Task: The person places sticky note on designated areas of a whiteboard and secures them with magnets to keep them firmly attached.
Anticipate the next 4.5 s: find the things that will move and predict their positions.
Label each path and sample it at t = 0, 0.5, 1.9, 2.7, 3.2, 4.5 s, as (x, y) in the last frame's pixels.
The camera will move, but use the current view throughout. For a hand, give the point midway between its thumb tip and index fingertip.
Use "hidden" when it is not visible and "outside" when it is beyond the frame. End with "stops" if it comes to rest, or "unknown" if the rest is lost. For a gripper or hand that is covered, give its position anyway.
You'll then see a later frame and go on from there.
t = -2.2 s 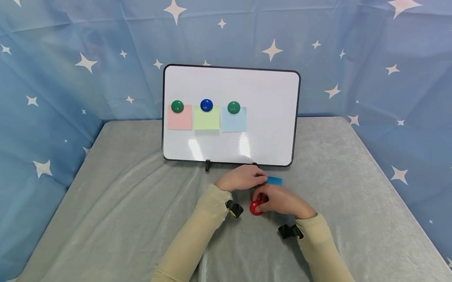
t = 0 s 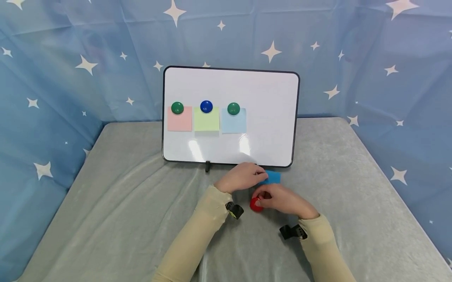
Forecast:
dark blue sticky note: (271, 179) (271, 174) (273, 160) (271, 145) (267, 136) (260, 128)
red round magnet: (257, 204) (257, 202) (258, 196) (260, 184) (265, 177) (272, 133)
left hand: (271, 180) (266, 177) (272, 164) (271, 155) (268, 149) (262, 141)
right hand: (260, 202) (260, 200) (262, 193) (267, 182) (272, 173) (281, 130)

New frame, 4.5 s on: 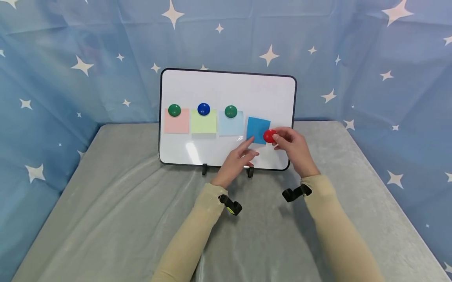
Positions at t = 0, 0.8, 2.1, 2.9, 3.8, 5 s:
red round magnet: (270, 136) (265, 116) (257, 111) stops
left hand: (260, 144) (256, 139) (259, 132) (258, 132) (262, 137) (252, 150)
right hand: (279, 133) (274, 113) (265, 107) (266, 108) (269, 112) (269, 141)

